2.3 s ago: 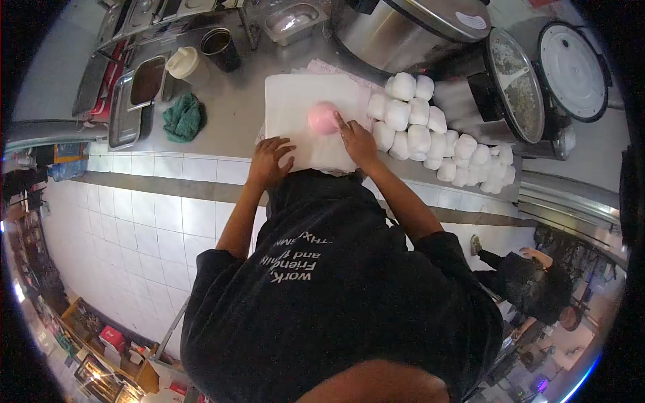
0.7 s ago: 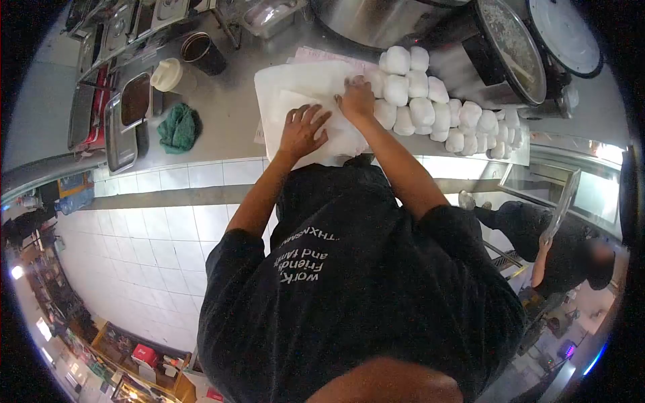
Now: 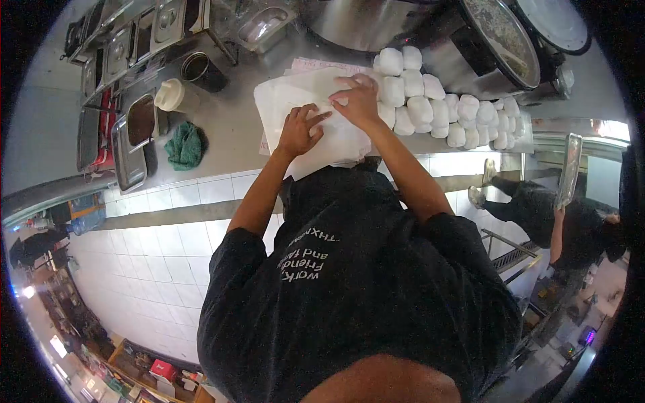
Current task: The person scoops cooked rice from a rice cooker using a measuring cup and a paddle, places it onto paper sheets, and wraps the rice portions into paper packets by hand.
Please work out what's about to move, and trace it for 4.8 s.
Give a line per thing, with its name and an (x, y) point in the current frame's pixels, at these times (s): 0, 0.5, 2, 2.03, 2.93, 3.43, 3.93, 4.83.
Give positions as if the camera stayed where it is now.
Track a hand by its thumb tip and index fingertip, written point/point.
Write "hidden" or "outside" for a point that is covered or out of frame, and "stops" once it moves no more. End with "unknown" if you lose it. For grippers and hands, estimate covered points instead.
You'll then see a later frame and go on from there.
white paper rice wrapper: (322, 113) (330, 127) (353, 109) (368, 105) (420, 103) (501, 112) (521, 108) (535, 94)
white paper rice wrapper: (277, 98) (277, 98) (277, 98) (277, 98) (317, 109) (303, 105) (316, 98) (330, 101)
left hand: (319, 129)/(330, 114) (323, 135)/(329, 112) (343, 132)/(358, 111) (357, 132)/(371, 107) (378, 99)/(356, 92) (311, 97)/(294, 86) (349, 132)/(345, 101) (316, 105)/(302, 88)
right hand: (335, 102)/(335, 93) (343, 132)/(339, 121) (332, 112)/(350, 101) (342, 106)/(361, 96) (411, 121)/(406, 99) (468, 114)/(466, 105) (492, 111)/(506, 111) (514, 106)/(526, 104)

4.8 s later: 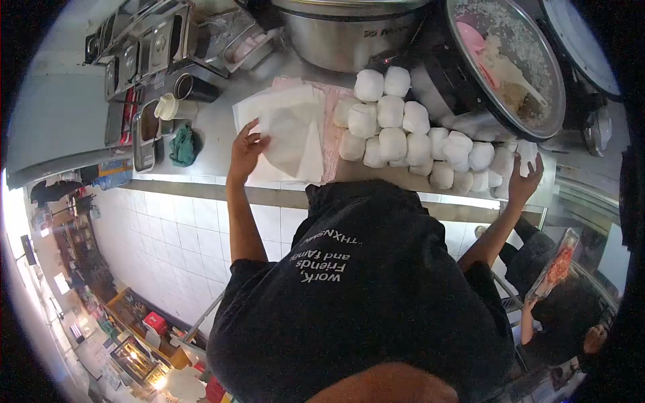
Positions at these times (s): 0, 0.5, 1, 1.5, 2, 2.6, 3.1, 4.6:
pink measuring cup: (469, 38) (469, 38) (469, 38) (469, 38) (466, 37) (467, 45) (478, 71) (517, 13)
white rice paddle: (511, 76) (511, 76) (511, 76) (511, 76) (511, 76) (511, 76) hidden (500, 66)
white paper rice wrapper: (282, 131) (275, 123) (271, 126) (268, 128) (283, 124) (277, 128) stops
left hand: (264, 137)/(257, 118) (257, 134)/(259, 125) (217, 125)/(211, 118) (273, 166)/(283, 147) (296, 166)/(286, 138) (404, 114)/(380, 60) (474, 113)/(443, 40) (515, 41)/(506, 25)
right hand: (518, 155)/(537, 155) (504, 170)/(523, 165) (532, 171)/(553, 169) (557, 104)/(570, 93) (485, 72)/(488, 68) (493, 46)/(494, 42) (503, 87)/(500, 79) (522, 79)/(521, 69)

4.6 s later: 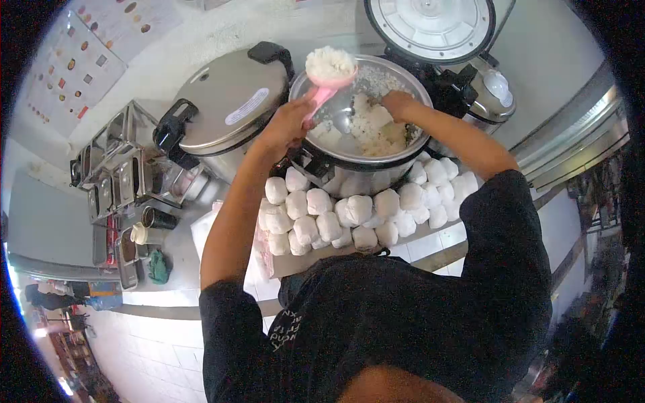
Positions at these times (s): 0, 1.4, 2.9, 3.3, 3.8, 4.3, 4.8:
pink measuring cup: (331, 72) (330, 112) (309, 152) (240, 224) (242, 197) hidden hidden
white rice paddle: (377, 117) (370, 113) (403, 105) (403, 105) hidden hidden hidden
white paper rice wrapper: (205, 232) (205, 232) (205, 232) (205, 232) (205, 232) (220, 252) (222, 253)
left hand: (316, 104)/(317, 93) (308, 144)/(314, 133) (292, 219)/(297, 190) (216, 280)/(209, 262) (224, 289)/(217, 274) (210, 279)/(210, 277) (204, 279)/(204, 275)
right hand: (391, 116)/(388, 108) (376, 123)/(392, 135) (309, 190)/(303, 178) (242, 250)/(237, 242) (259, 226)/(256, 213) (262, 240)/(254, 212) (237, 273)/(237, 267)

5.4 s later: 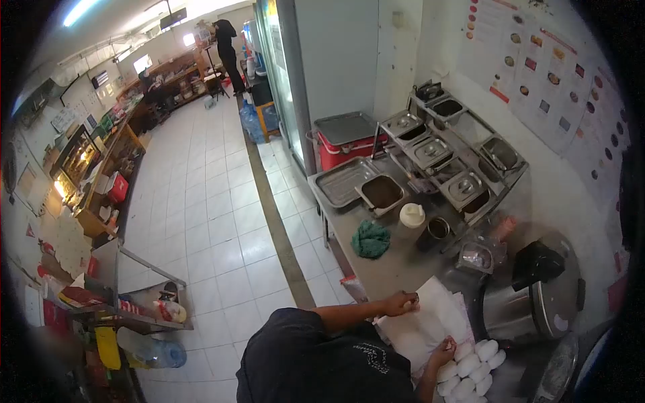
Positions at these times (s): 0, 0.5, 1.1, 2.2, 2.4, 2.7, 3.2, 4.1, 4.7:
white paper rice wrapper: (428, 324) (428, 322) (432, 324) (431, 327) (434, 325) (432, 325) (433, 327) (447, 326) (487, 372)
left hand: (413, 313)/(421, 303) (419, 298)/(423, 283) (424, 338)/(434, 332) (421, 317)/(430, 311) (434, 312)/(439, 308) (417, 317)/(427, 312) (418, 331)/(433, 315) (433, 329)/(450, 313) (479, 383)/(499, 360)
right hand: (448, 339)/(450, 338) (445, 336)/(456, 333) (444, 324)/(452, 320) (439, 340)/(440, 338) (437, 336)/(444, 335) (438, 337)/(443, 337) (438, 335)/(437, 337) (450, 334)/(461, 324) (475, 375)/(501, 369)

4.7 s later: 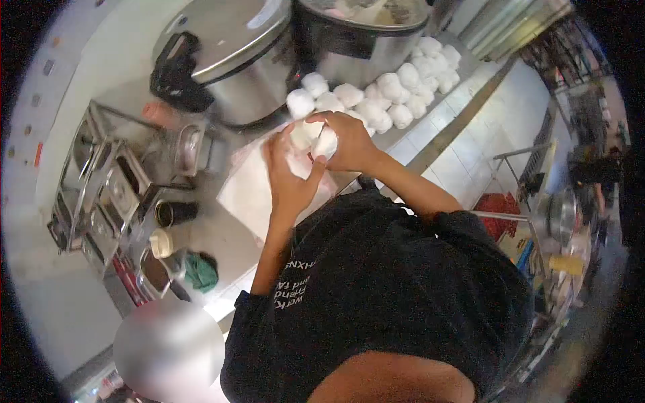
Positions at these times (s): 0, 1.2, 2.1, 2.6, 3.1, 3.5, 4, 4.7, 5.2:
pink measuring cup: hidden (333, 17) (333, 17) (333, 17) (333, 17) (333, 17) (338, 35) outside (341, 12)
white paper rice wrapper: (314, 139) (349, 118) (343, 98) (344, 95) (344, 87) stops
left hand: (327, 162)/(297, 126) (365, 129)/(339, 95) (324, 114)/(319, 107) (314, 96)/(310, 92) (378, 14)/outside (403, 23)/outside (385, 7)/outside (423, 25)/outside (414, 27)/outside
right hand: (318, 161)/(311, 119) (363, 130)/(346, 97) (344, 112)/(352, 79) (357, 113)/(356, 74) (352, 105)/(347, 87) (396, 73)/(387, 56) (364, 21)/(354, 21) outside (359, 5)/(362, 1)

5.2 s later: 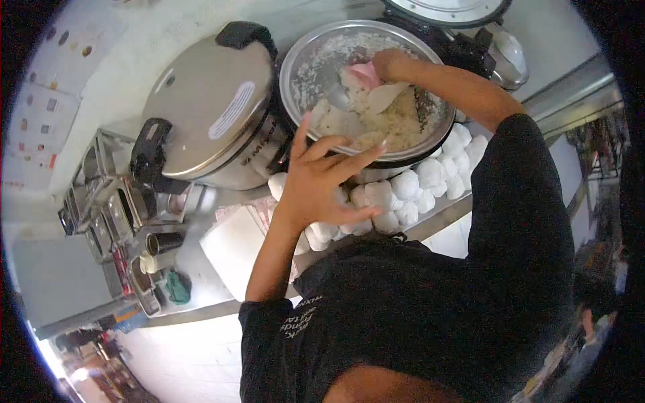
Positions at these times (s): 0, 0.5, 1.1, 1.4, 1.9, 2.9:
pink measuring cup: (363, 75) (332, 126) (353, 133) (364, 99) (364, 27) (338, 89)
white rice paddle: (386, 95) (386, 95) (386, 95) (386, 95) (386, 95) (371, 107)
left hand: (377, 209)/(373, 143) (288, 181)/(279, 156) (347, 190)/(291, 161) (311, 209)/(311, 178) (376, 64)/(389, 75) (318, 142)/(319, 121)
right hand: (377, 80)/(384, 72) (352, 121)/(360, 114) (383, 136)/(393, 123) (396, 110)/(405, 116) (379, 69)/(368, 74) (400, 91)/(393, 79)

